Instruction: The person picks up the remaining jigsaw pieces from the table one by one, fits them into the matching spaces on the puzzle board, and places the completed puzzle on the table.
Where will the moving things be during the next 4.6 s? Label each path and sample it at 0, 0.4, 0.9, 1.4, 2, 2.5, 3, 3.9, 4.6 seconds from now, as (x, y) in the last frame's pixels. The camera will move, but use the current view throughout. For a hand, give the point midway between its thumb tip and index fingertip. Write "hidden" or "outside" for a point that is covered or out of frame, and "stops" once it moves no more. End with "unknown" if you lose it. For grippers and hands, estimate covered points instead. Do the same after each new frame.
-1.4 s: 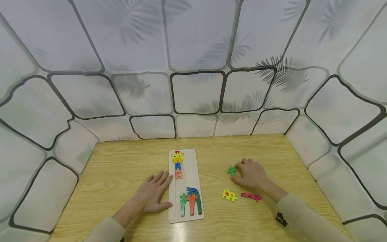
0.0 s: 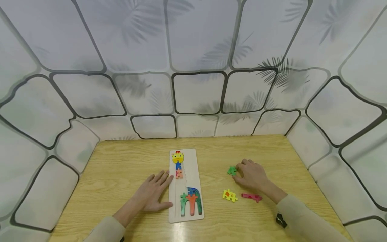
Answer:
green jigsaw piece: (232, 171) (231, 171) (228, 171) (224, 171) (216, 170) (211, 172) (205, 175) (197, 177) (192, 177)
right hand: (235, 173) (234, 173) (231, 172) (226, 172) (219, 172) (213, 174) (208, 176) (199, 178) (194, 179)

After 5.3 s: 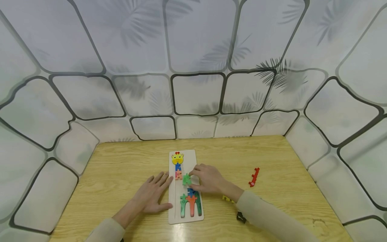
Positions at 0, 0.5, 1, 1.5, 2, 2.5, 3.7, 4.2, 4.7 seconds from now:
green jigsaw piece: (187, 179) (185, 181) (183, 181) (181, 182) stops
right hand: (190, 181) (187, 182) (185, 182) (183, 182) stops

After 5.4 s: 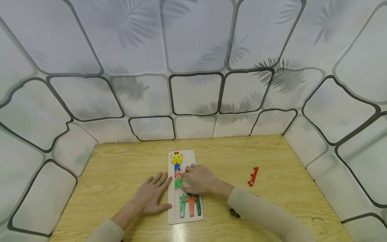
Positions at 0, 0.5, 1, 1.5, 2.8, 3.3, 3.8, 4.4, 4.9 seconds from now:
right hand: (181, 182) (184, 182) (187, 183) (193, 185) (211, 180) (219, 177) (230, 177) (238, 175) (245, 174)

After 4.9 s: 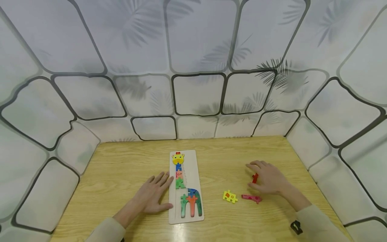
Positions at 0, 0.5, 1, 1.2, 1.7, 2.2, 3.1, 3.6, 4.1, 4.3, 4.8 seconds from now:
right hand: (246, 175) (253, 172) (254, 174) (254, 174) (253, 175) (252, 176) (251, 177) (251, 177) (250, 178) (250, 178) (246, 177)

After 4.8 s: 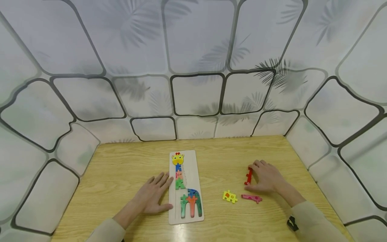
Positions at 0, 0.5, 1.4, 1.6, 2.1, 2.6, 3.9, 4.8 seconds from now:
long red jigsaw piece: (249, 177) (244, 176) (235, 176) (233, 175) (228, 175) (223, 176) (210, 176) (199, 177)
right hand: (246, 177) (241, 176) (232, 176) (230, 176) (225, 176) (221, 176) (208, 177) (197, 177)

